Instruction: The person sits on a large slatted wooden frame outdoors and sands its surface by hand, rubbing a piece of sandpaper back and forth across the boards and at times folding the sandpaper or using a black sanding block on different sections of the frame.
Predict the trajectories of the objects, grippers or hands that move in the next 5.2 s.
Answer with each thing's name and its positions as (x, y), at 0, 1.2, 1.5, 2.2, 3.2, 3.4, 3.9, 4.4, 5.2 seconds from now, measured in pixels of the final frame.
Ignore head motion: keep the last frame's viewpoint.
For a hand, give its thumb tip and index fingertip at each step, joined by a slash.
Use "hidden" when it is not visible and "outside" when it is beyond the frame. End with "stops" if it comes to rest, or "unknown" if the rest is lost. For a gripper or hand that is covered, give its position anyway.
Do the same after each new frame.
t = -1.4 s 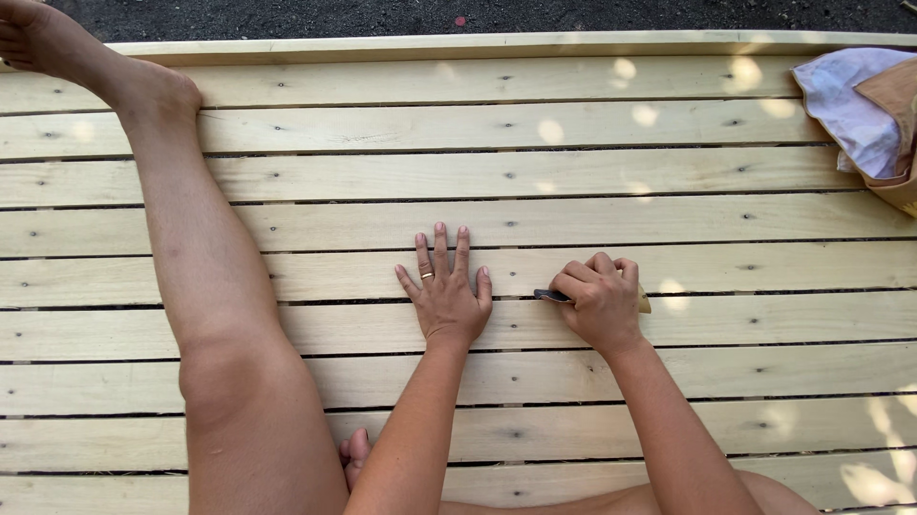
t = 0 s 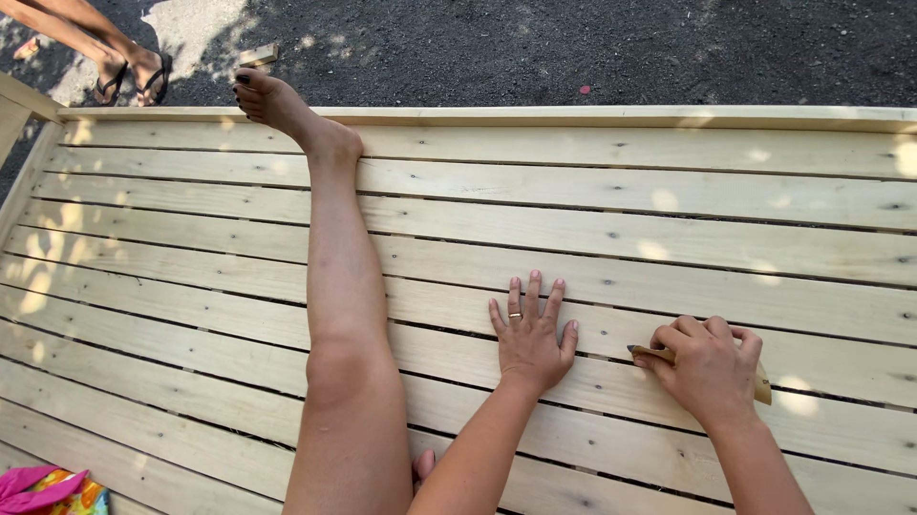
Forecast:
sandpaper sheet, black with tan printed back: (698, 370) (692, 369) (754, 370) (687, 366) (713, 354) (664, 350) (663, 337) (694, 340) (744, 351)
right hand: (642, 361)/(663, 350) (631, 359)/(660, 358) (695, 373)/(736, 375) (629, 363)/(666, 358) (654, 363)/(697, 330) (604, 358)/(633, 325) (610, 357)/(652, 308) (642, 367)/(700, 300) (682, 366)/(761, 313)

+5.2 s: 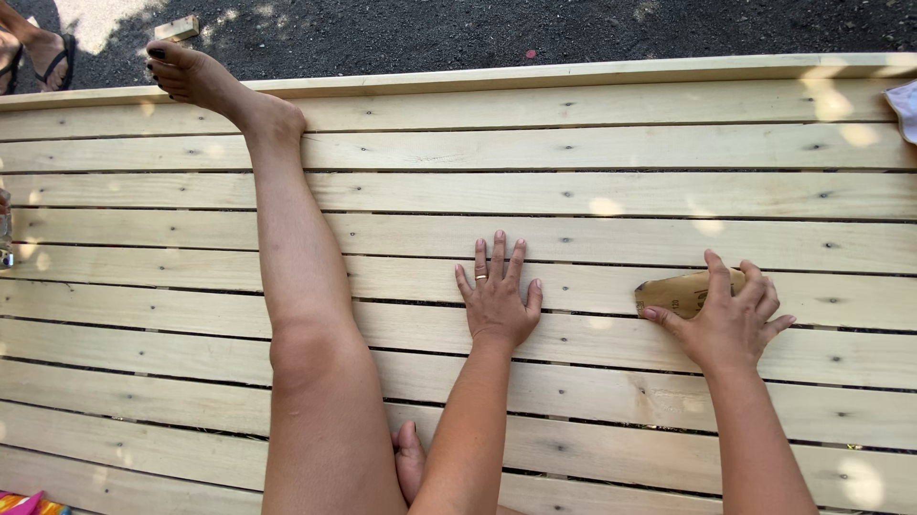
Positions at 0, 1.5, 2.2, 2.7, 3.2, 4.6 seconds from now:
sandpaper sheet, black with tan printed back: (692, 293) (722, 295) (782, 302) (691, 293) (739, 296) (667, 288)
right hand: (639, 314)/(705, 257) (668, 316)/(753, 250) (729, 321)/(811, 266) (640, 318)/(718, 254) (688, 313)/(795, 255) (625, 318)/(702, 241)

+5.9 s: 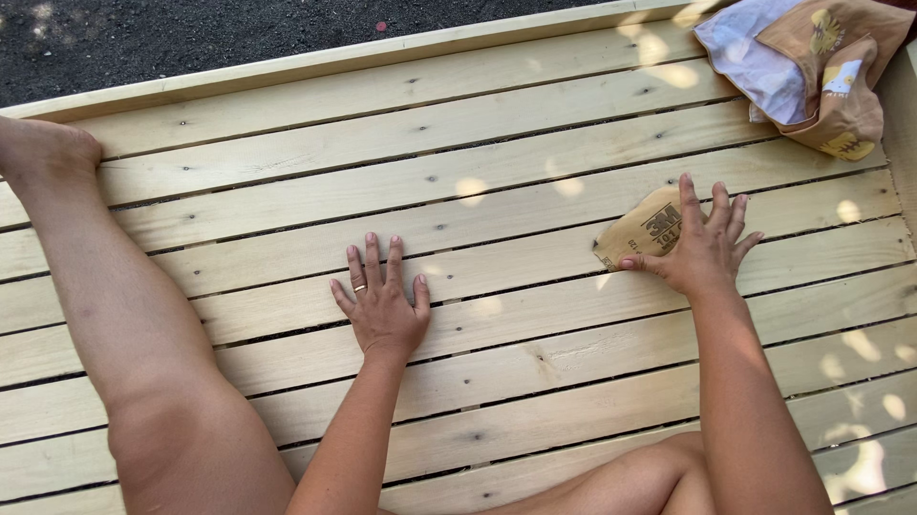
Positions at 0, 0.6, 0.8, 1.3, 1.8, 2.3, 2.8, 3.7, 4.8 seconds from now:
sandpaper sheet, black with tan printed back: (648, 230) (498, 244) (503, 242) (503, 242) (493, 241) (438, 239) (426, 234) (452, 292) (471, 237)
left hand: (418, 281)/(394, 240) (423, 278)/(399, 238) (425, 274)/(401, 233) (424, 274)/(400, 236) (550, 264)/(552, 210) (487, 242)/(479, 197) (458, 251)/(405, 211) (476, 322)/(476, 285) (494, 258)/(497, 224)
right hand: (616, 270)/(684, 175) (483, 290)/(497, 202) (542, 283)/(560, 224) (556, 262)/(576, 221) (600, 237)/(617, 209) (592, 236)/(606, 206) (572, 240)/(582, 215) (581, 237)/(590, 214) (631, 219)/(636, 204)

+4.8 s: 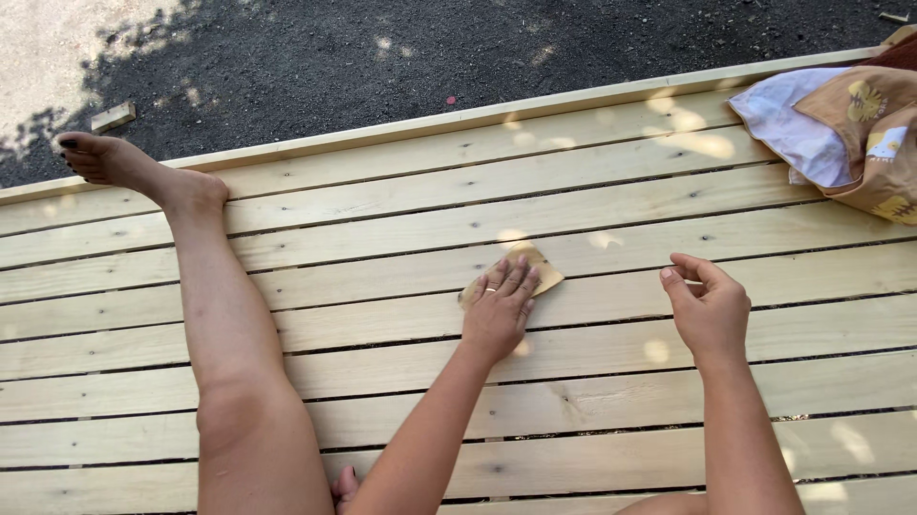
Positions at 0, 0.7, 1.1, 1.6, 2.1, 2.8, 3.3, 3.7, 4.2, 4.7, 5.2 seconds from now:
sandpaper sheet, black with tan printed back: (512, 280) (607, 372) (444, 322) (635, 333) (692, 302) (715, 316) (593, 276) (450, 267) (703, 278) (374, 267) (684, 285)
left hand: (532, 301)/(536, 270) (606, 404)/(608, 362) (460, 346)/(448, 314) (636, 363)/(639, 325) (690, 328)/(698, 294) (726, 347)/(737, 311) (597, 304)/(601, 271) (466, 290)/(455, 257) (708, 307)/(719, 272) (392, 290)/(383, 261) (687, 315)/(699, 281)
right hand: (665, 272)/(672, 258) (642, 279)/(650, 264) (669, 273)/(678, 259) (741, 274)/(751, 261) (777, 278)/(786, 265) (794, 277)/(796, 265) (779, 270)/(778, 259) (752, 263)/(756, 251) (759, 268)/(760, 257) (739, 268)/(745, 255) (740, 261)/(741, 248)

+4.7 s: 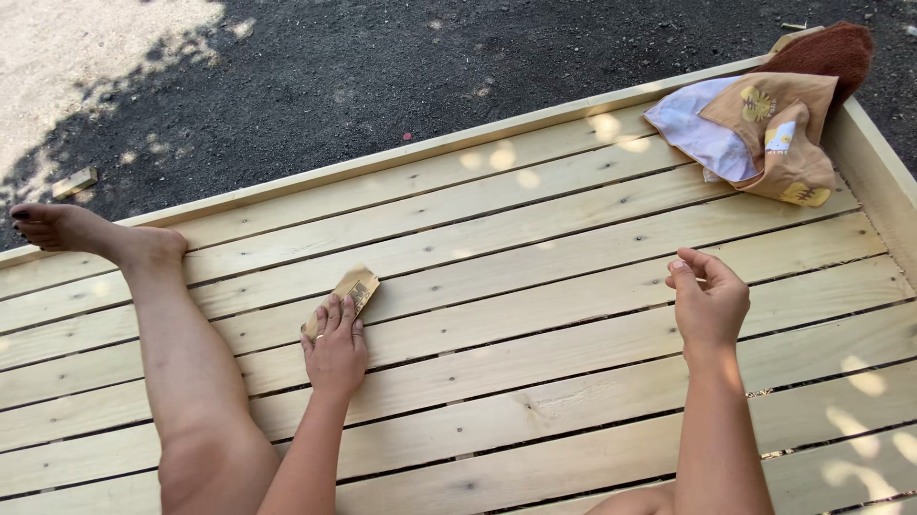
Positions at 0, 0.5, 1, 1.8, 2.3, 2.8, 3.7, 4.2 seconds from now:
sandpaper sheet, black with tan printed back: (341, 302) (634, 285) (391, 294) (500, 280) (358, 279) (281, 258) (168, 316) (206, 335)
left hand: (359, 322)/(349, 295) (640, 313)/(647, 279) (402, 317)/(401, 287) (483, 281)/(494, 280) (322, 269)/(326, 247) (217, 314)/(229, 305) (116, 462)/(87, 441) (121, 476)/(93, 455)
right hand: (675, 263)/(679, 251) (674, 257)/(674, 244) (671, 253)/(670, 241) (567, 265)/(599, 252) (343, 280)/(344, 278) (274, 274)/(296, 280) (179, 336)/(164, 310) (225, 347)/(199, 329)

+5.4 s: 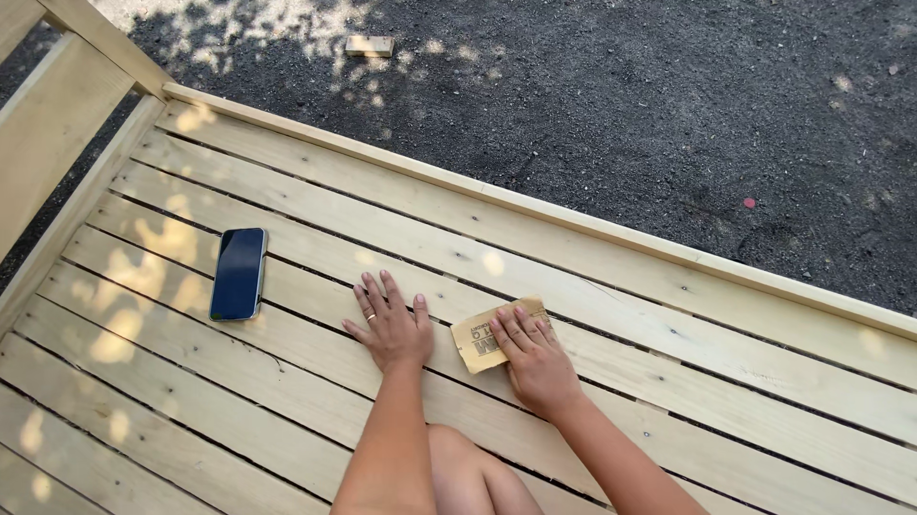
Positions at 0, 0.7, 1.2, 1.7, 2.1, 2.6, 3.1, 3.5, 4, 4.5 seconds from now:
sandpaper sheet, black with tan printed back: (500, 335) (544, 359) (595, 388) (459, 287) (704, 370) (690, 376) (613, 362) (776, 338) (517, 275) (760, 313)
left hand: (417, 296)/(382, 271) (392, 303)/(372, 275) (396, 295)/(373, 272) (394, 296)/(372, 271) (404, 290)/(380, 265) (502, 315)/(463, 291) (491, 320)/(456, 294) (473, 318)/(430, 302) stops
right hand: (509, 359)/(495, 320) (561, 385)/(538, 346) (607, 416)/(584, 369) (469, 314)/(453, 279) (680, 386)/(694, 346) (680, 399)/(685, 361) (623, 393)/(610, 350) (784, 375)/(785, 347) (518, 300)/(507, 268) (766, 348)/(768, 326)

